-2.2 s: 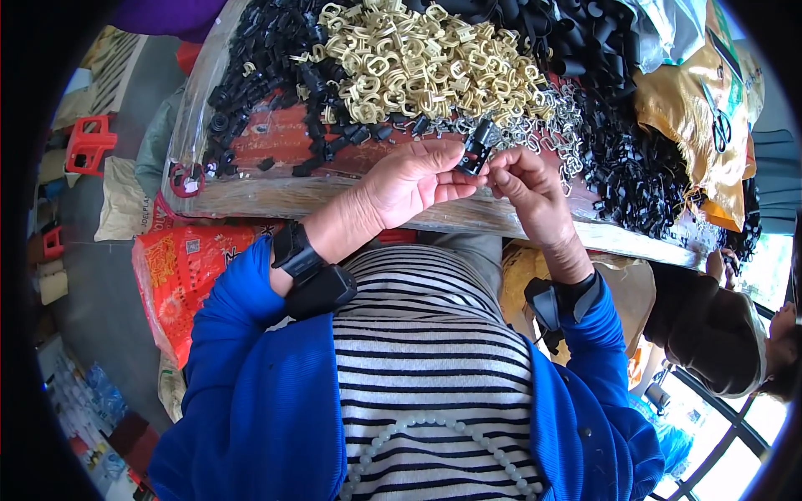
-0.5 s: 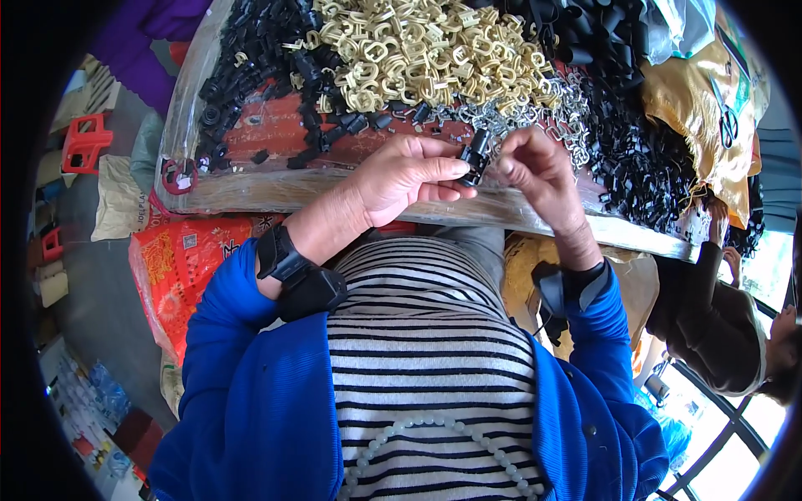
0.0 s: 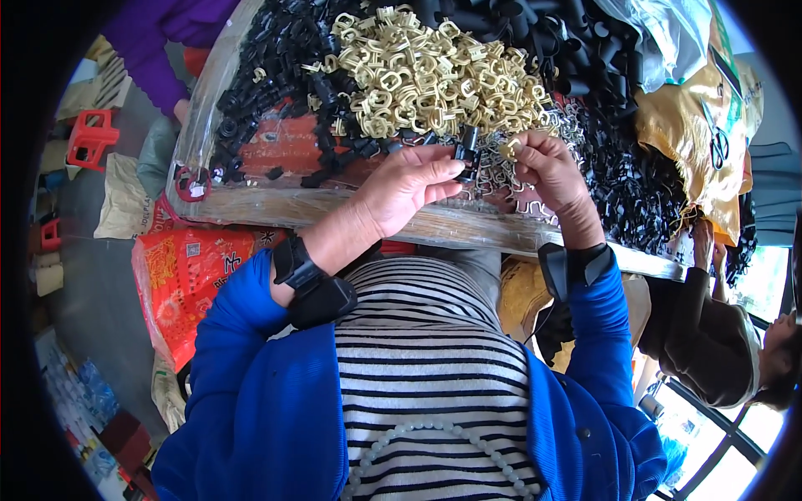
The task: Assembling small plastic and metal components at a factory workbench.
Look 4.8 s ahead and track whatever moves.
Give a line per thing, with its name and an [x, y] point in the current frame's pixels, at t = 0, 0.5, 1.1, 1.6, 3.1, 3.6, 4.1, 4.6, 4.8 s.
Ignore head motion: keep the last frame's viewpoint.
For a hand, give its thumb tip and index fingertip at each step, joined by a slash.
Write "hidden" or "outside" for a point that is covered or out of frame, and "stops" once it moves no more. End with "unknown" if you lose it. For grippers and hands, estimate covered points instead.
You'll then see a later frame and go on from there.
black plastic inner housing: [466, 153] [475, 155] [489, 183] [493, 202] [503, 183] [497, 206] [474, 182] [457, 165] [462, 153]
beige plastic ring clip: [509, 149] [501, 167] [494, 187] [497, 198] [501, 192] [486, 190] [472, 187] [448, 173] [451, 161]
left hand: [453, 160]/[467, 158] [457, 164]/[472, 162] [473, 184]/[488, 180] [478, 189]/[494, 192] [491, 188]/[499, 188] [486, 193]/[498, 203] [471, 177]/[481, 189] [444, 160]/[457, 160] [445, 149]/[456, 151]
right hand: [516, 149]/[512, 148] [516, 156]/[508, 160] [507, 173]/[499, 178] [505, 185]/[507, 178] [529, 205]/[530, 199] [486, 217]/[507, 197] [561, 133]/[569, 122] [575, 96]/[585, 73] [589, 95]/[589, 78]

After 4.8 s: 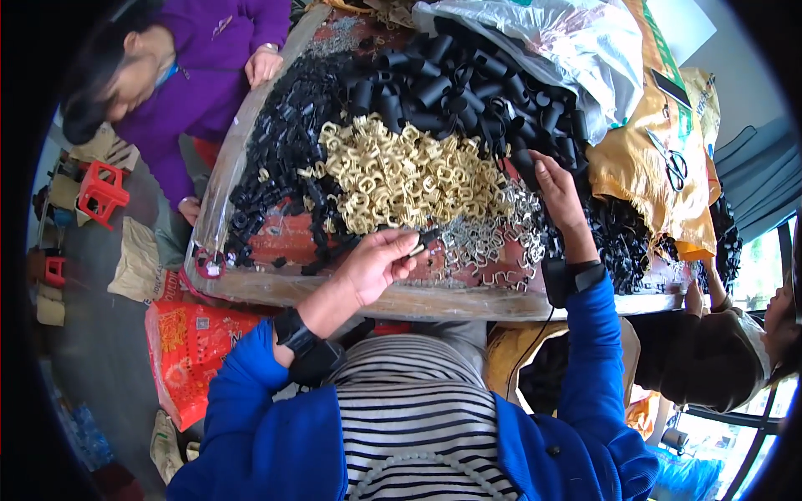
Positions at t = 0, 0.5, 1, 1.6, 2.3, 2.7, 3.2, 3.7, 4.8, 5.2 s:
black plastic inner housing: [426, 239] [438, 262] hidden hidden hidden hidden hidden hidden hidden hidden
black cylindrical plastic sleeve: [526, 169] [469, 263] [454, 277] [491, 291] hidden hidden hidden hidden hidden hidden
black plastic inner housing: hidden hidden hidden hidden hidden [294, 199] [324, 216] [386, 243] [424, 266] [435, 275]
small silver metal clip: hidden hidden hidden hidden hidden hidden hidden [436, 239] [425, 265] [425, 267]
left hand: [411, 238]/[422, 238] [441, 261]/[444, 255] [436, 260]/[441, 259] [437, 271]/[441, 259] [327, 201]/[324, 186] [305, 200]/[297, 190] [304, 209]/[328, 202] [370, 230]/[393, 223] [419, 252]/[438, 242] [424, 271]/[441, 261]
right hand: [531, 166]/[531, 149] [484, 225]/[460, 231] [468, 249]/[448, 247] [494, 295]/[486, 269] [555, 293]/[558, 288] [440, 254]/[441, 248] [437, 247]/[439, 243] [443, 243]/[443, 243] [440, 274]/[436, 265] [443, 286]/[440, 278]

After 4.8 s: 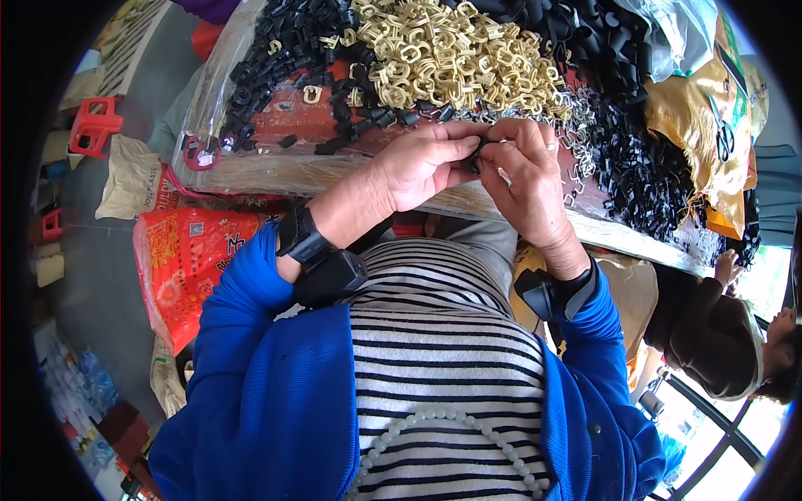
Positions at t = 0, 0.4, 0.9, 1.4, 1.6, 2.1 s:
black plastic inner housing: [474, 154] [486, 166] [486, 163] [477, 156] [476, 144] [489, 123]
small silver metal clip: [477, 152] [476, 155] [475, 158] [474, 162] [473, 150] [487, 129]
left hand: [471, 136]/[492, 129] [475, 160]/[493, 152] [475, 158]/[492, 158] [464, 151]/[484, 154] [462, 142]/[480, 146] [472, 122]/[491, 123]
right hand: [493, 165]/[492, 153] [494, 180]/[495, 170] [499, 166]/[501, 155] [528, 138]/[533, 133] [532, 135]/[533, 132] [532, 133]/[519, 144]

